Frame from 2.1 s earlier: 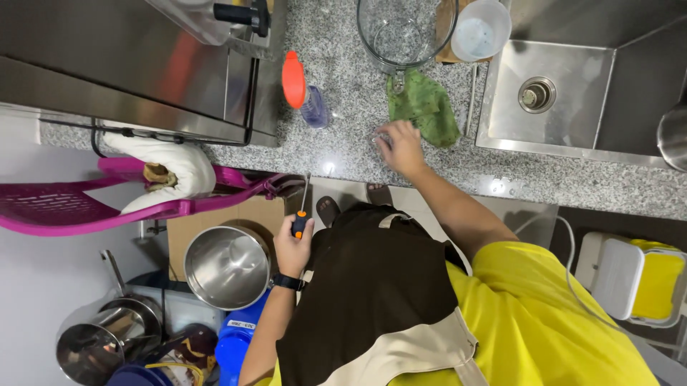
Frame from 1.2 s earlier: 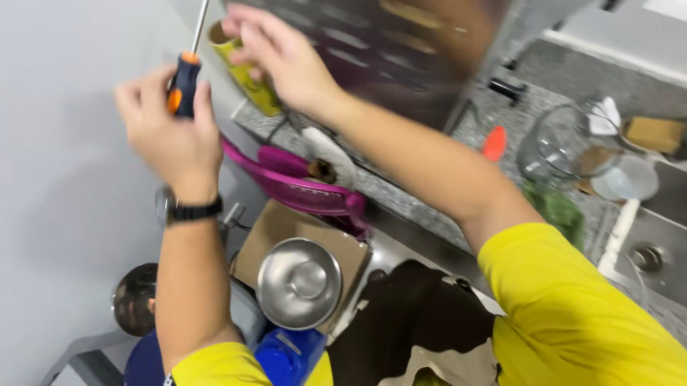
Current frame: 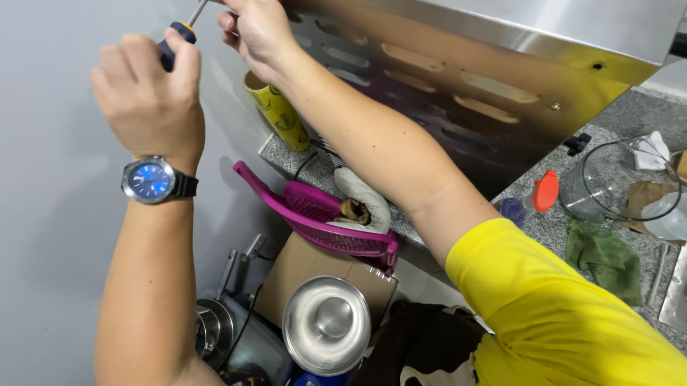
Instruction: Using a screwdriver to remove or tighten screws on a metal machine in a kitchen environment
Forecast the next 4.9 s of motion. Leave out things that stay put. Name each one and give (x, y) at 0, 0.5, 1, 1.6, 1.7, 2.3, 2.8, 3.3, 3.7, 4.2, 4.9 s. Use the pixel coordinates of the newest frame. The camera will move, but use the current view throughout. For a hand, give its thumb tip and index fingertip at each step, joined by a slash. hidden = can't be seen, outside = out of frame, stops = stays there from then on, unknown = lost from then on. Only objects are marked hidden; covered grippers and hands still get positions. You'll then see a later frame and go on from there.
black and orange screwdriver: (182, 32) (191, 36) (196, 28) (191, 29) (180, 22) (191, 41) (201, 34) (201, 32) (175, 27) (171, 27) (180, 17)
left hand: (159, 28)/(170, 40) (206, 62)/(163, 56) (210, 58)/(173, 43) (182, 43)/(153, 48) (158, 31)/(149, 53) (186, 55)/(191, 72) (208, 67)/(192, 76) (195, 21)/(174, 55) (145, 15)/(152, 53) (139, 20)/(160, 60) (170, 16)/(164, 49)

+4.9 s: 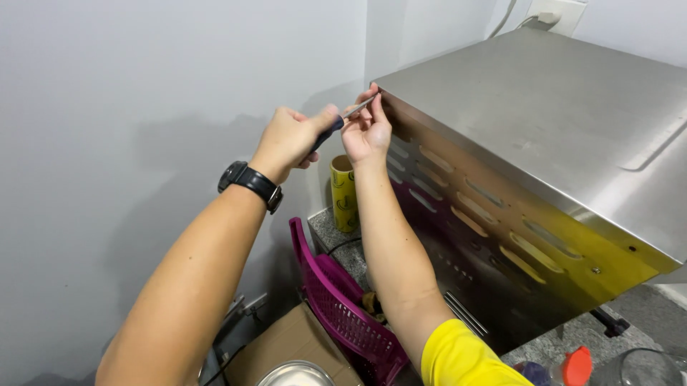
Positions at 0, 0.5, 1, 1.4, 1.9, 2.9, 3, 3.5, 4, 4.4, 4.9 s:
black and orange screwdriver: (337, 121) (335, 124) (329, 121) (336, 126) (332, 123) (337, 131) (346, 124) (331, 104) (315, 131) (320, 146) (328, 130)
left hand: (334, 119)/(313, 133) (315, 124)/(317, 144) (322, 122)/(311, 136) (336, 138)/(314, 137) (339, 130)/(316, 129) (323, 115)/(320, 138) (347, 124)/(325, 130) (325, 106)/(324, 121) (308, 133)/(308, 147) (313, 146)/(312, 158) (326, 135)/(317, 133)

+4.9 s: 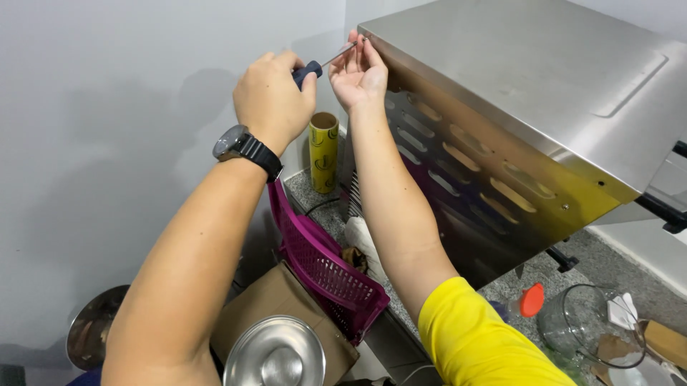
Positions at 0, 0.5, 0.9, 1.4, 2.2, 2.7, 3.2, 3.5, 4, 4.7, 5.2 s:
black and orange screwdriver: (312, 70) (318, 69) (317, 67) (323, 67) (326, 74) (323, 68) (325, 77) (324, 69) (319, 158) (416, 346) outside
left hand: (310, 74)/(301, 73) (316, 79)/(307, 70) (317, 80)/(306, 71) (319, 82)/(307, 77) (333, 86)/(310, 88) (328, 78)/(302, 82) (331, 86)/(304, 87) (328, 79)/(304, 77) (306, 165)/(304, 155) (424, 358)/(410, 333) outside
right hand: (363, 41)/(362, 38) (362, 41)/(359, 36) (362, 41)/(358, 36) (361, 41)/(357, 35) (362, 36)/(357, 30) (362, 38)/(359, 29) (363, 28)/(355, 34) (362, 30)/(354, 31) (395, 109)/(382, 102) outside (488, 374)/(486, 372)

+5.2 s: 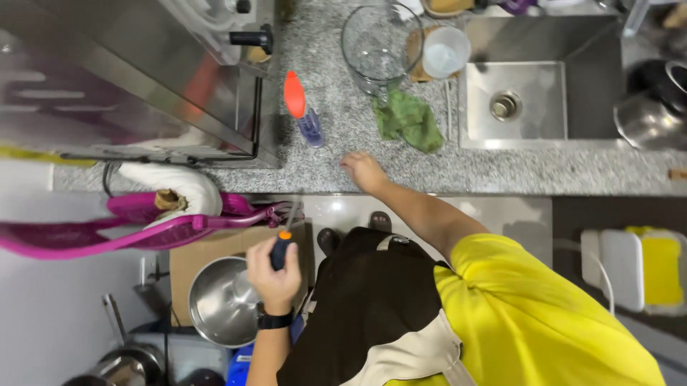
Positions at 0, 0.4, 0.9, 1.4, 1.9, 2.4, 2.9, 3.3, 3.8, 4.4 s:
black and orange screwdriver: (283, 239) (293, 250) (215, 239) (72, 216) (46, 212) (14, 202) (8, 198) (61, 201) (36, 196) (51, 199)
small metal screw: (25, 42) (25, 42) (25, 42) (25, 42) (25, 42) (28, 64) (11, 46) (19, 50) stops
left hand: (292, 245)/(276, 239) (299, 252)/(284, 249) (222, 248)/(210, 238) (88, 239)/(46, 225) (50, 238)/(6, 228) outside/(15, 263) (26, 240)/outside (58, 231)/(62, 242) outside/(42, 243) (22, 244)/(74, 258)
right hand: (341, 165)/(340, 165) (335, 163)/(333, 159) (239, 211)/(216, 193) (57, 134)/(38, 111) (30, 117)/(20, 107) (33, 101)/(19, 105) (33, 78)/(14, 84) (45, 109)/(38, 117) (41, 121)/(23, 109) (44, 117)/(30, 115)

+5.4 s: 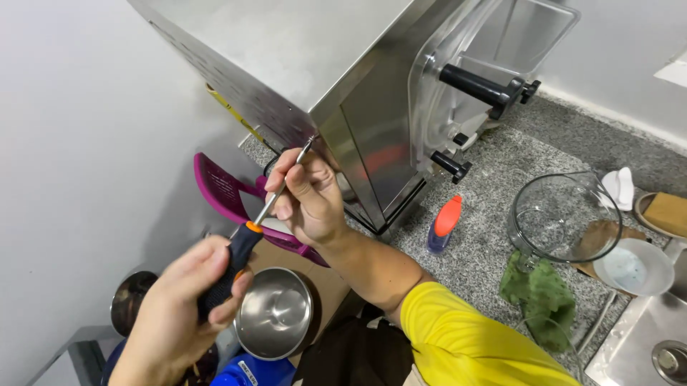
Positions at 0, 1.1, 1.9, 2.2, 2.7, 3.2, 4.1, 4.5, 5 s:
black and orange screwdriver: (250, 233) (256, 234) (249, 226) (252, 234) (241, 221) (256, 224) (266, 228) (252, 221) (265, 221)
small metal screw: (312, 139) (319, 140) (320, 138) (316, 138) (312, 135) (322, 134) (323, 132) (321, 134) (327, 130)
left hand: (232, 254)/(239, 268) (246, 257)/(253, 258) (249, 256)/(213, 236) (225, 253)/(246, 288) (215, 250)/(205, 261) (219, 232)/(233, 244) (223, 222)/(255, 250) (235, 267)/(205, 251) (249, 255)/(247, 247)
right hand: (294, 172)/(281, 173) (299, 170)/(291, 170) (301, 168)/(292, 168) (304, 167)/(299, 154) (319, 153)/(304, 133) (326, 147)/(314, 133) (327, 142)/(314, 127) (330, 139)/(316, 128) (333, 138)/(320, 129)

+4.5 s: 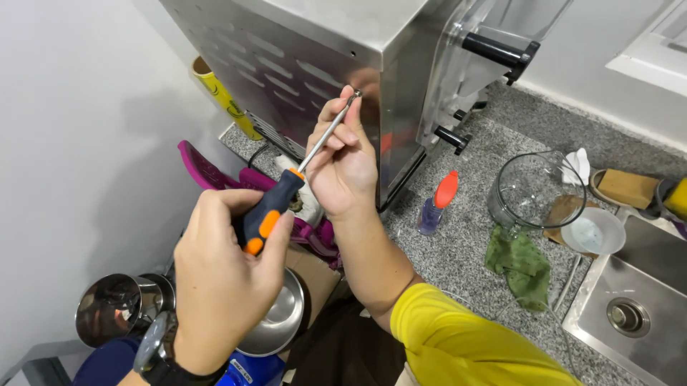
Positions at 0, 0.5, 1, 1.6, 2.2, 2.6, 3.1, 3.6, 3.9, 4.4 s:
black and orange screwdriver: (293, 178) (300, 181) (295, 178) (280, 163) (284, 167) (286, 171) (281, 171) (279, 173) (283, 175) (289, 179)
left hand: (287, 217)/(255, 203) (295, 209)/(287, 205) (270, 186)/(295, 212) (261, 190)/(244, 174) (262, 203)/(223, 174) (234, 180)/(256, 193) (264, 190)/(247, 187) (266, 192)/(247, 195) (277, 204)/(247, 204) (294, 219)/(263, 202)
right hand: (359, 103)/(349, 89) (361, 103)/(350, 92) (351, 109)/(343, 92) (328, 120)/(325, 110) (312, 135)/(310, 134) (321, 135)/(310, 123) (315, 130)/(322, 138) (324, 119)/(323, 119) (349, 111)/(326, 89) (355, 100)/(346, 88)

